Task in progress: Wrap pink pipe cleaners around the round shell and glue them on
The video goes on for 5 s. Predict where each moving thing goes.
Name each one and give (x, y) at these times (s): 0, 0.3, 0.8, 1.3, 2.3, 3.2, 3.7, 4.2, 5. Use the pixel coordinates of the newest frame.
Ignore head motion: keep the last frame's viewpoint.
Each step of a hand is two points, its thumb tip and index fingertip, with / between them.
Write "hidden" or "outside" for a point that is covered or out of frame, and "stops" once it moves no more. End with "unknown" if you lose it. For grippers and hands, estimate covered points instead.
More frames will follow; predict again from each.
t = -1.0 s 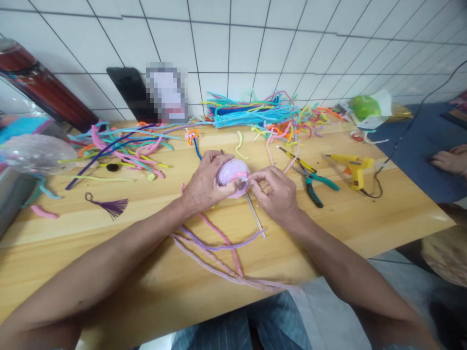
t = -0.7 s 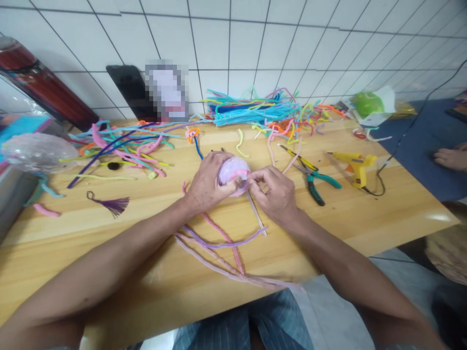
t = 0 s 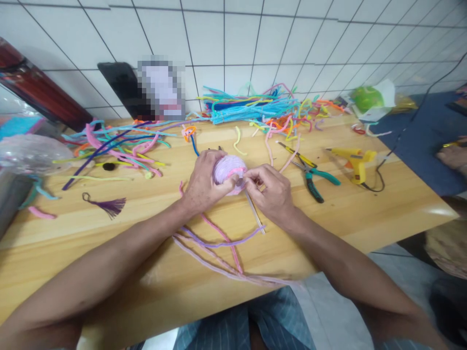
left hand: (233, 176)/(228, 159) (233, 176)/(227, 158) (236, 178)/(231, 160) (233, 175)/(227, 159) (231, 174)/(229, 159) (233, 174)/(228, 159) (234, 174)/(227, 158) (234, 177)/(226, 160) (236, 180)/(237, 162)

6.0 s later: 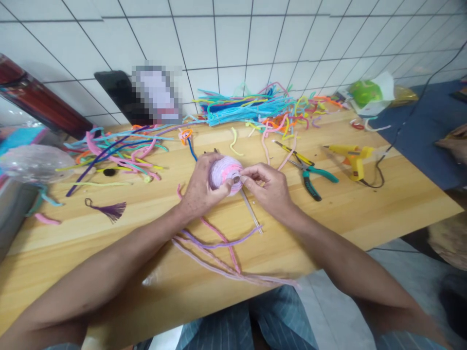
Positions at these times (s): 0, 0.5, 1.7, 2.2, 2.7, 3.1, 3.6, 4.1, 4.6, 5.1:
right hand: (243, 177)/(240, 177) (242, 181)/(234, 172) (233, 189)/(231, 169) (234, 187)/(231, 168) (236, 187)/(232, 169) (234, 187)/(233, 169) (233, 187)/(232, 170) (233, 187)/(231, 168) (236, 177)/(233, 171) (238, 179)/(235, 175)

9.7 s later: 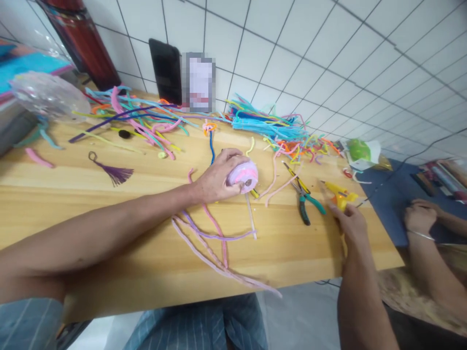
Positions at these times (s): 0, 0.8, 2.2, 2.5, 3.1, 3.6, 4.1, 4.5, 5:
yellow hot glue gun: (341, 195) (290, 183) (281, 191) (279, 192) (278, 193) (279, 193) (278, 190) stops

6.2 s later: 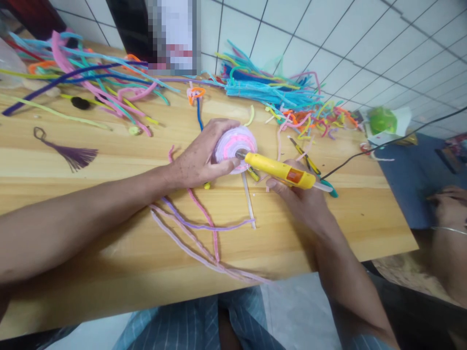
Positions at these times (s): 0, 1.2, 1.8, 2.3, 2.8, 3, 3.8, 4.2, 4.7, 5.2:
yellow hot glue gun: (279, 170) (281, 171) (393, 173) (368, 185) stops
left hand: (240, 167)/(242, 126) (236, 164)/(241, 127) (234, 162)/(239, 125) (235, 164)/(242, 129) (242, 167)/(246, 134) stops
right hand: (267, 178)/(274, 183) (268, 179)/(273, 186) (373, 175)/(366, 178) (362, 192)/(366, 196) (244, 156)/(248, 154) (245, 154)/(249, 162) stops

